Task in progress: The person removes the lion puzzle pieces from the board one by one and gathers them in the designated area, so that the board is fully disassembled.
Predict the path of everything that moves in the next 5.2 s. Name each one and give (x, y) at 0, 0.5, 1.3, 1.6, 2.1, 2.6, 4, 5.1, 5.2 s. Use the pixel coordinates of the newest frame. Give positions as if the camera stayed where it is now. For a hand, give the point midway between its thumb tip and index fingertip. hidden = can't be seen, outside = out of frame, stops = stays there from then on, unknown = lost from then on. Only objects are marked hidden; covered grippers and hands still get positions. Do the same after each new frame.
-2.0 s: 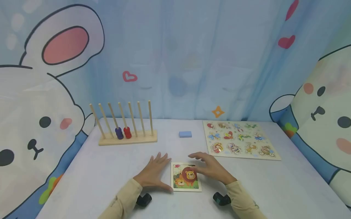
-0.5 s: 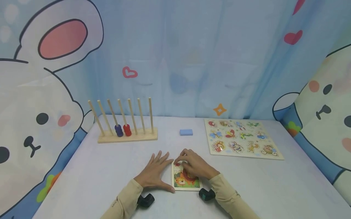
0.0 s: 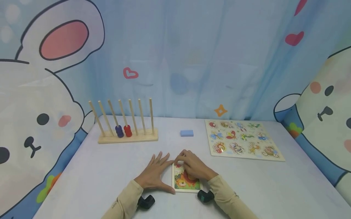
cream jigsaw corner piece with pink mark: (178, 167) (178, 167) (178, 167) (178, 167) (178, 166) (179, 166) (186, 165) (207, 164) (208, 164)
right hand: (190, 162) (189, 162) (190, 164) (189, 164) (188, 163) (188, 163) (195, 160) (216, 158) (217, 159)

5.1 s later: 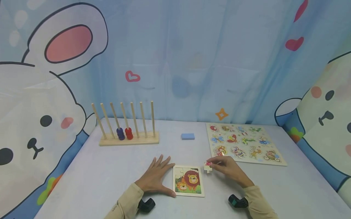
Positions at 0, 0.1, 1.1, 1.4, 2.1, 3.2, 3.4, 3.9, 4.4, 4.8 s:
cream jigsaw corner piece with pink mark: (208, 167) (209, 167) (214, 172) (214, 172) (213, 172) (214, 173) (214, 173) hidden hidden hidden
right hand: (217, 162) (218, 162) (222, 166) (222, 166) (222, 167) (218, 163) (212, 161) (195, 168) (193, 170) (192, 171)

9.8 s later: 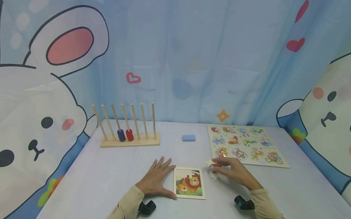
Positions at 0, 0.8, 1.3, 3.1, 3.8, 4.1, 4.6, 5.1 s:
jigsaw edge piece with lion mane: (213, 164) (226, 170) (229, 174) (229, 176) stops
right hand: (222, 163) (235, 169) (237, 172) (237, 172) (230, 165) (223, 164) (210, 168) (203, 173)

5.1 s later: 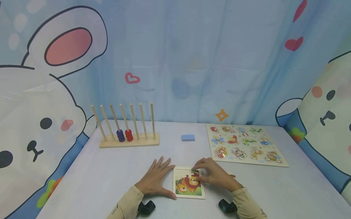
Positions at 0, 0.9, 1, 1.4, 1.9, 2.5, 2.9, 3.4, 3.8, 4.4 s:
jigsaw corner piece with lion ear: (195, 173) (196, 174) (196, 174) (196, 174) (196, 174) (196, 173) (195, 173) (196, 174) (199, 172) (211, 167)
right hand: (203, 173) (202, 176) (202, 177) (202, 176) (202, 176) (203, 172) (204, 172) (204, 171) (207, 169) (217, 164)

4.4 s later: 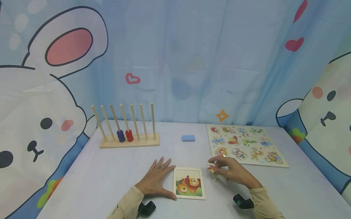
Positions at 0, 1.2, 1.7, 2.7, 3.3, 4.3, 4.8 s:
jigsaw corner piece with lion ear: (211, 168) (228, 168) (236, 172) (243, 177) stops
right hand: (218, 164) (236, 165) (243, 169) (250, 174) (252, 174) (236, 160) (212, 158)

